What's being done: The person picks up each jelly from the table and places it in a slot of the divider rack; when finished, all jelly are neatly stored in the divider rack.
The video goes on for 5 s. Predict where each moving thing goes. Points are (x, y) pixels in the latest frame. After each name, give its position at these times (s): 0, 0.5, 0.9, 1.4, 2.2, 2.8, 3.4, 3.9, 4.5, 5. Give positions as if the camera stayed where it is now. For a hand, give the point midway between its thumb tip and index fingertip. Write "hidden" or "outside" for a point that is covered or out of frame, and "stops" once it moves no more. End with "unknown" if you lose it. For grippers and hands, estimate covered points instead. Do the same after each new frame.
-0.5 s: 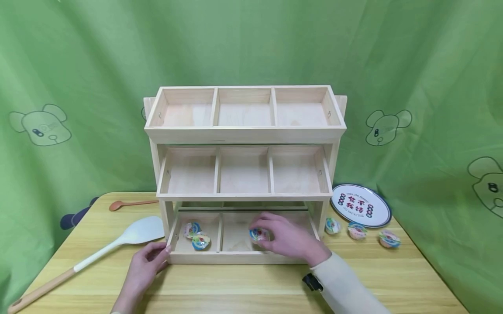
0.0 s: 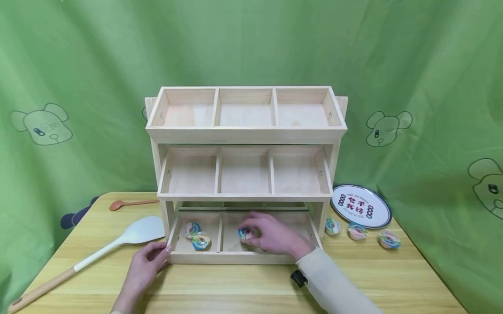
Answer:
colorful jelly cup: (247, 234) (240, 233) (236, 230) (233, 229) stops
right hand: (253, 233) (248, 232) (243, 230) (241, 229) (242, 228) (249, 229) (260, 232) (272, 234) (286, 236) (294, 237)

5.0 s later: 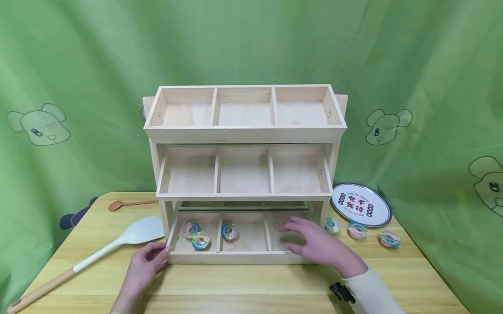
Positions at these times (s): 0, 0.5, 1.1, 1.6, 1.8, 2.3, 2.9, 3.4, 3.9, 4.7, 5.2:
right hand: (294, 237) (306, 237) (320, 238) (337, 240) (344, 241) (362, 240) (381, 241) (388, 235) (390, 233) (391, 233) (389, 240)

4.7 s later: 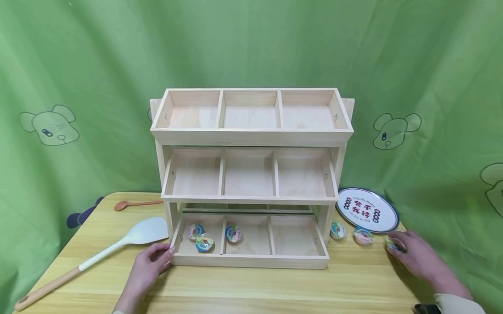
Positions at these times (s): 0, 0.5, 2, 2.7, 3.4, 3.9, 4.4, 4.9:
colorful jelly cup: (395, 247) (393, 253) (385, 265) (364, 268) (340, 265) (328, 262) (317, 257) (299, 248)
right hand: (398, 239) (396, 247) (385, 261) (363, 264) (340, 264) (328, 260) (318, 255) (300, 247)

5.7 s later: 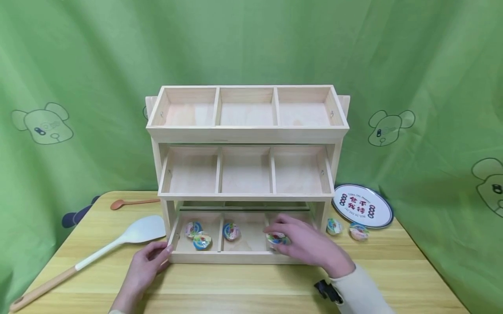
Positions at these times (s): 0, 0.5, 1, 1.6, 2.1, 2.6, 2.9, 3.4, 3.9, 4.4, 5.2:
colorful jelly cup: (276, 238) (264, 236) (257, 237) (252, 239) stops
right hand: (280, 238) (269, 237) (261, 236) (257, 239) (256, 241) (267, 235) (277, 235) (292, 237) (301, 242) (313, 246) (340, 243)

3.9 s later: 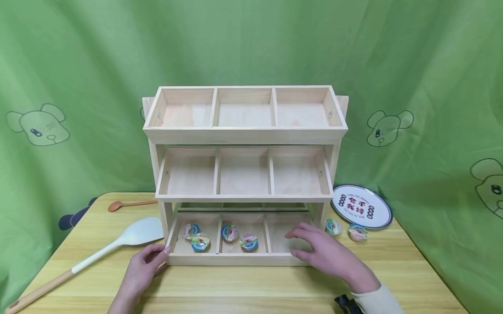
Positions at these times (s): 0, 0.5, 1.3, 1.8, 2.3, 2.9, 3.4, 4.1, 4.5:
colorful jelly cup: (358, 232) (358, 232) (358, 232) (358, 232) (358, 232) (359, 232) (360, 234) (368, 246) (365, 251)
right hand: (300, 243) (312, 247) (339, 244) (354, 236) (359, 230) (360, 229) (363, 231) (369, 242) (365, 246)

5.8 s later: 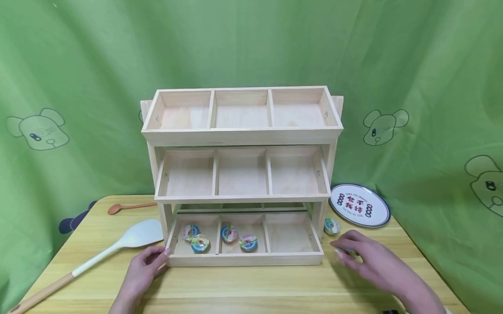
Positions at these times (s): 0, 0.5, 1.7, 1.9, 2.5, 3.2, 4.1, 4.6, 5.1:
colorful jelly cup: (346, 253) (336, 249) (308, 240) (304, 238) (291, 231) (282, 228) (274, 226) stops
right hand: (344, 249) (336, 245) (309, 238) (307, 237) (295, 229) (286, 225) (280, 225) (281, 225) (288, 226)

